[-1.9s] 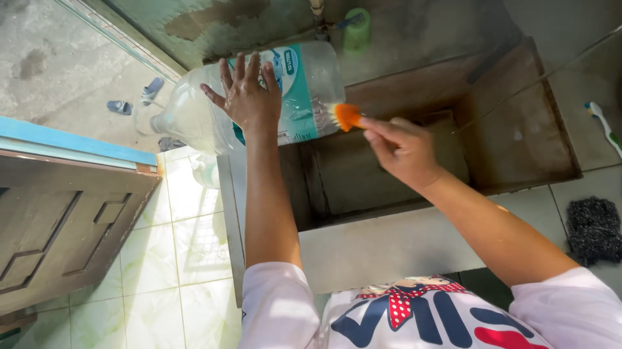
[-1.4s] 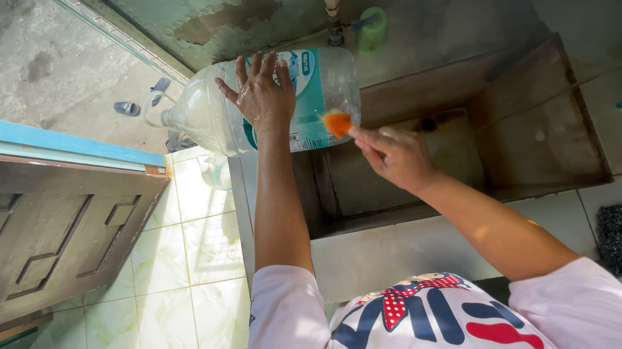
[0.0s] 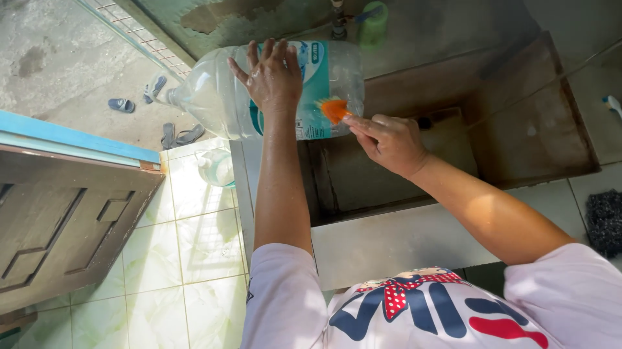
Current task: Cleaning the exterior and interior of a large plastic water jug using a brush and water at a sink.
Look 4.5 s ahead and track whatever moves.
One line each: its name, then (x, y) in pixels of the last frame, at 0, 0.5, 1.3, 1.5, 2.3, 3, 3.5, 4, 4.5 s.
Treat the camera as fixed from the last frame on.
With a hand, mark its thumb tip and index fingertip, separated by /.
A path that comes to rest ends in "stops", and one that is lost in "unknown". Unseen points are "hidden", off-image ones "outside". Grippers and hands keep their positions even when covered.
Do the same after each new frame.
large clear plastic water jug: (277, 91) (270, 94) (287, 97) (288, 89) (302, 122) (313, 110) (314, 102) (315, 100) (300, 120)
orange scrub brush: (343, 114) (321, 125) (374, 65) (373, 58) (393, 66) (406, 84) (384, 65) (373, 39) (372, 68)
left hand: (286, 47)/(282, 42) (277, 46)/(273, 42) (303, 75)/(294, 59) (318, 91)/(306, 67) (332, 85)/(318, 75) (346, 93)/(335, 74) (351, 95)/(339, 72) (357, 83)/(334, 69) (318, 84)/(314, 75)
right hand: (354, 123)/(345, 110) (335, 134)/(324, 128) (388, 67)/(384, 57) (384, 71)/(379, 61) (403, 72)/(397, 65) (422, 89)/(415, 80) (396, 71)/(388, 64) (387, 37)/(382, 33) (383, 72)/(376, 66)

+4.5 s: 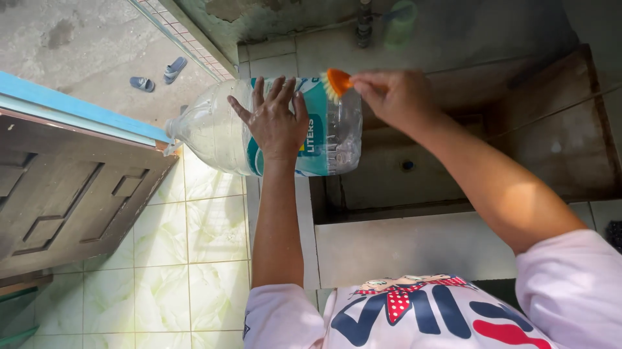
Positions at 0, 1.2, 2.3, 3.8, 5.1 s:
large clear plastic water jug: (274, 126) (278, 122) (276, 127) (274, 129) (274, 111)
orange scrub brush: (346, 83) (380, 104) (369, 121) (360, 86) (362, 101)
left hand: (294, 92)/(292, 81) (293, 99)/(290, 84) (302, 95)/(292, 83) (303, 148)/(286, 122) (300, 80)/(294, 66)
right hand: (356, 89)/(351, 81) (392, 108)/(387, 102) (384, 118)/(377, 112) (363, 80)/(360, 78) (371, 109)/(366, 100)

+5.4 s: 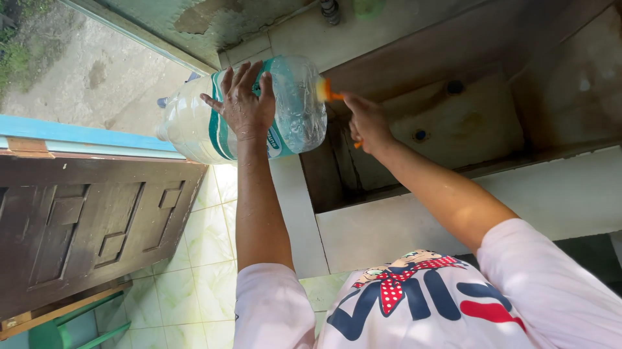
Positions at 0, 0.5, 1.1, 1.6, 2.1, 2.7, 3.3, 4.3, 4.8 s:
large clear plastic water jug: (251, 111) (249, 115) (268, 96) (265, 91) (328, 120) (353, 142) (390, 129) (431, 110) (418, 116)
orange scrub brush: (336, 97) (328, 90) (370, 86) (375, 71) (423, 91) (381, 106) (610, 91) (449, 77) (417, 103)
left hand: (265, 75)/(261, 65) (259, 78)/(255, 68) (178, 124)/(172, 152) (177, 117)/(189, 104) (306, 100)/(271, 53) (370, 100)/(337, 42) (421, 97)/(398, 58) (422, 60)/(415, 46) (381, 51)/(403, 54)
right hand: (345, 104)/(341, 103) (342, 90)/(334, 89) (361, 108)/(373, 81) (357, 85)/(365, 66) (438, 114)/(441, 89) (386, 125)/(383, 110) (616, 114)/(620, 101) (460, 102)/(464, 86) (422, 117)/(429, 99)

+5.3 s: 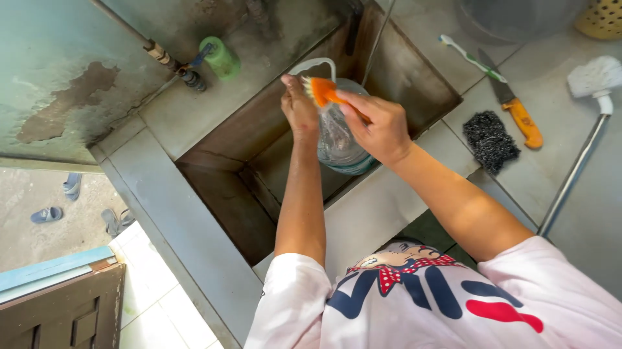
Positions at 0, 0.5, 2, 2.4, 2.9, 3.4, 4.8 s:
large clear plastic water jug: (342, 134) (348, 119) (361, 72) (361, 67) (394, 84) (394, 102) (393, 110)
orange scrub brush: (330, 95) (339, 80) (389, 6) (383, 8) outside outside (500, 47)
left hand: (286, 78)/(317, 84) (296, 63)/(323, 72) outside/(326, 3) (303, 4)/(312, 6) (329, 6)/(353, 14) (379, 14)/(384, 11) (443, 60)/(431, 19)
right hand: (345, 109)/(341, 96) (355, 93)/(352, 78) (395, 18)/(394, 11) (401, 8)/outside (390, 43)/(381, 15) (379, 53)/(386, 19) (512, 66)/(518, 51)

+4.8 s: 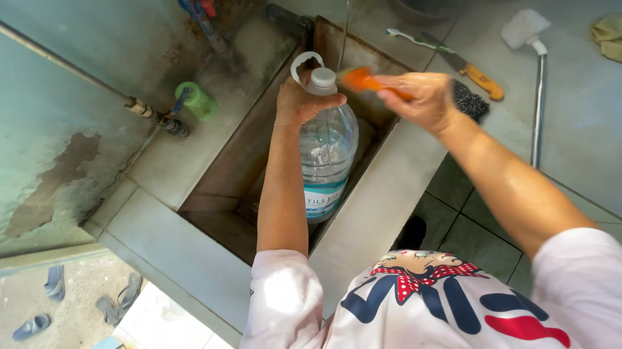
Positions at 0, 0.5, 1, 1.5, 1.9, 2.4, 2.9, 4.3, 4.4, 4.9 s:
large clear plastic water jug: (324, 150) (329, 135) (320, 140) (323, 138) (317, 137) (310, 141) (307, 145) (275, 144) (277, 146) (258, 141)
orange scrub brush: (369, 82) (350, 85) (328, 79) (349, 109) (349, 110) (325, 104) (316, 71) (297, 132) (306, 126) (283, 89)
left hand: (344, 101)/(325, 75) (315, 69)/(304, 59) (283, 54)/(296, 64) (277, 55)/(295, 68) (265, 58)/(285, 71) (255, 56)/(290, 73) (264, 66)/(295, 85) (269, 125)/(237, 107) (270, 129)/(240, 114) (281, 137)/(258, 113)
right hand: (384, 93)/(383, 81) (371, 92)/(366, 84) (341, 95)/(341, 81) (361, 117)/(359, 103) (363, 119)/(360, 106) (341, 111)/(339, 99) (331, 69)/(335, 78) (314, 138)/(305, 127) (326, 131)/(320, 120) (301, 91)/(294, 82)

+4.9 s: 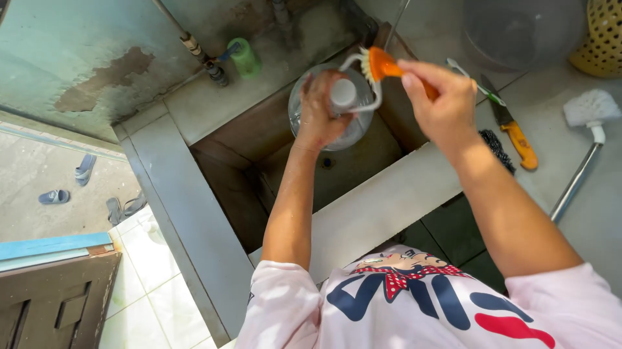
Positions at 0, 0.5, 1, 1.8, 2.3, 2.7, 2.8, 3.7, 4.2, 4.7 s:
large clear plastic water jug: (330, 109) (343, 118) (345, 148) (332, 164) (332, 159) (326, 148) (326, 151) (351, 140) (352, 143) (360, 146)
orange scrub brush: (391, 69) (467, 53) (510, 77) (319, 139) (334, 138) (337, 118) (341, 121) (348, 93) (362, 115) (364, 109)
left hand: (355, 115)/(346, 80) (357, 115)/(347, 76) (306, 121)/(297, 99) (274, 109)/(294, 99) (269, 105)/(294, 92) (271, 90)/(292, 89) (265, 88)/(297, 90) (305, 73)/(325, 80) (318, 84)/(335, 87) (326, 99)/(338, 100)
right hand: (408, 81)/(406, 67) (483, 65)/(486, 49) (527, 73)/(516, 72) (333, 147)/(330, 130) (342, 146)/(341, 131) (352, 124)/(350, 109) (354, 127)/(352, 113) (361, 106)/(363, 92) (370, 128)/(374, 116) (375, 116)/(375, 112)

